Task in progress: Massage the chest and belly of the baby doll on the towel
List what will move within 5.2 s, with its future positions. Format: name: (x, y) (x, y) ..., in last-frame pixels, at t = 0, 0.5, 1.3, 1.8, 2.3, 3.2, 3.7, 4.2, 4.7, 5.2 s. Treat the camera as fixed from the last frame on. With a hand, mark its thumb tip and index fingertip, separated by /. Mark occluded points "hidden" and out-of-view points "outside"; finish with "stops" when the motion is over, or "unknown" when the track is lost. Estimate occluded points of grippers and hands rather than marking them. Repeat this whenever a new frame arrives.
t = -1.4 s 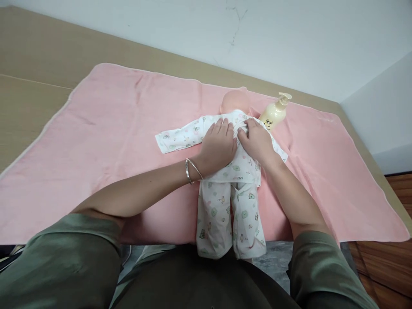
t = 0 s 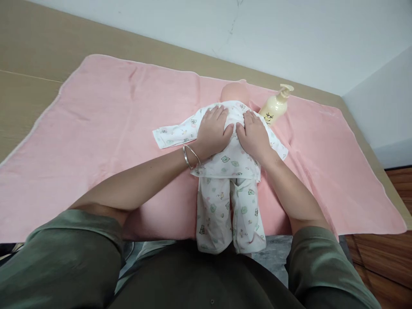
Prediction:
left hand: (231, 125)/(230, 110) (232, 128)/(232, 115) (232, 123)/(230, 117) (233, 127)/(231, 116) (233, 125)/(230, 110) (228, 125)/(232, 110) (228, 126)/(231, 112) (231, 129)/(233, 115) (231, 129)/(232, 116) (231, 127)/(230, 118)
right hand: (239, 124)/(241, 114) (239, 126)/(241, 119) (238, 126)/(239, 122) (236, 124)/(238, 111) (238, 127)/(236, 121) (240, 125)/(237, 110) (237, 125)/(241, 109) (237, 126)/(242, 113) (239, 126)/(242, 119) (237, 128)/(242, 122)

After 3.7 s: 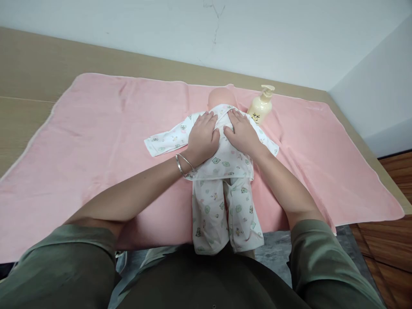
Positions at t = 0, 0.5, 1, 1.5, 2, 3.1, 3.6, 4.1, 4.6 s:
baby doll in white patterned pajamas: (223, 163) (223, 164) (225, 163) (225, 163) (225, 163) (230, 164) (226, 164) (223, 165) (211, 159)
left hand: (216, 129)/(218, 116) (219, 132)/(221, 118) (219, 131)/(219, 119) (219, 129)/(217, 121) (218, 127)/(213, 117) (222, 131)/(216, 115) (219, 130)/(217, 115) (217, 129)/(217, 116) (212, 120)/(214, 110)
right hand: (225, 127)/(228, 112) (225, 128)/(229, 115) (226, 128)/(230, 121) (225, 130)/(230, 124) (224, 132)/(229, 131) (225, 128)/(226, 114) (228, 126)/(228, 108) (226, 129)/(219, 116) (234, 114)/(226, 98)

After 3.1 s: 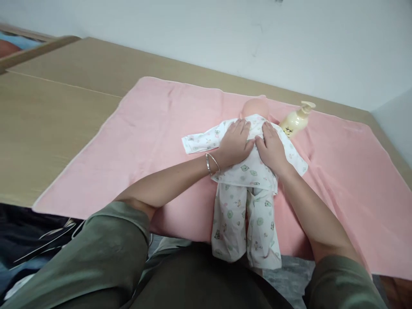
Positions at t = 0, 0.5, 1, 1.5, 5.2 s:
baby doll in white patterned pajamas: (248, 171) (245, 171) (242, 171) (231, 163) (241, 171)
left hand: (254, 139)/(250, 123) (251, 137)/(251, 123) (249, 137)/(251, 124) (247, 127)/(250, 119) unknown
right hand: (257, 137)/(259, 123) (261, 135)/(263, 118) (259, 137)/(253, 124) (272, 126)/(266, 109) unknown

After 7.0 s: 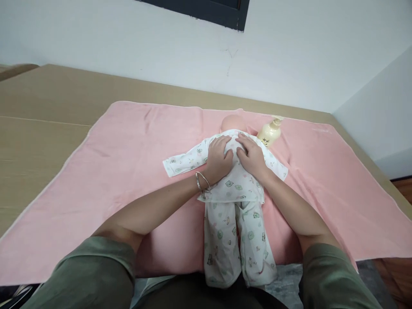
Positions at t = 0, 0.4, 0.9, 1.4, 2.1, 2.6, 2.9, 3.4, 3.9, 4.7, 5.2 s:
right hand: (239, 150)/(232, 142) (239, 149)/(234, 139) (239, 146)/(241, 134) (239, 148)/(242, 137) (239, 148)/(242, 137) (239, 153)/(235, 149) (238, 148)/(240, 137) (239, 149)/(242, 137) (238, 149)/(241, 138) (240, 148)/(241, 141) (241, 151)/(242, 147)

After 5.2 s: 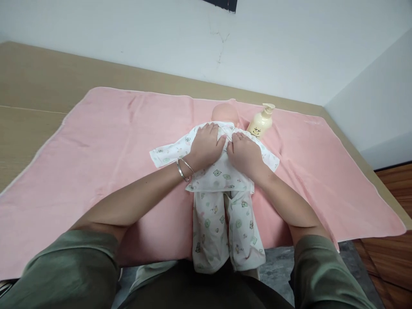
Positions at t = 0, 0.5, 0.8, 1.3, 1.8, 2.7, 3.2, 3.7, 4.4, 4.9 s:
right hand: (231, 141)/(232, 137) (229, 141)/(231, 132) (229, 137)/(229, 125) (227, 133)/(229, 124) (227, 136)/(228, 124) (229, 141)/(229, 135) (230, 138)/(233, 138) (228, 137)/(232, 131) (229, 139)/(226, 127) (230, 139)/(227, 127)

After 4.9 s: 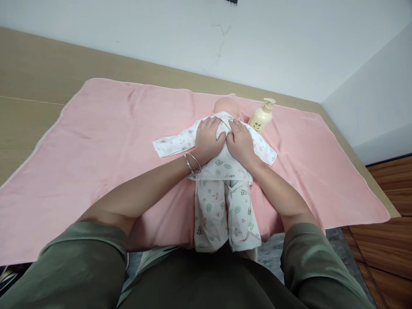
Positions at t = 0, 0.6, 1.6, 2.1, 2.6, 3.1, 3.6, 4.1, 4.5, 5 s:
right hand: (231, 133)/(228, 121) (231, 133)/(227, 121) (229, 131)/(230, 119) (230, 132)/(234, 130) (230, 134)/(234, 132) (230, 133)/(234, 125) (228, 129)/(231, 118) (228, 129)/(232, 118) (230, 136)/(231, 125) (229, 131)/(233, 120)

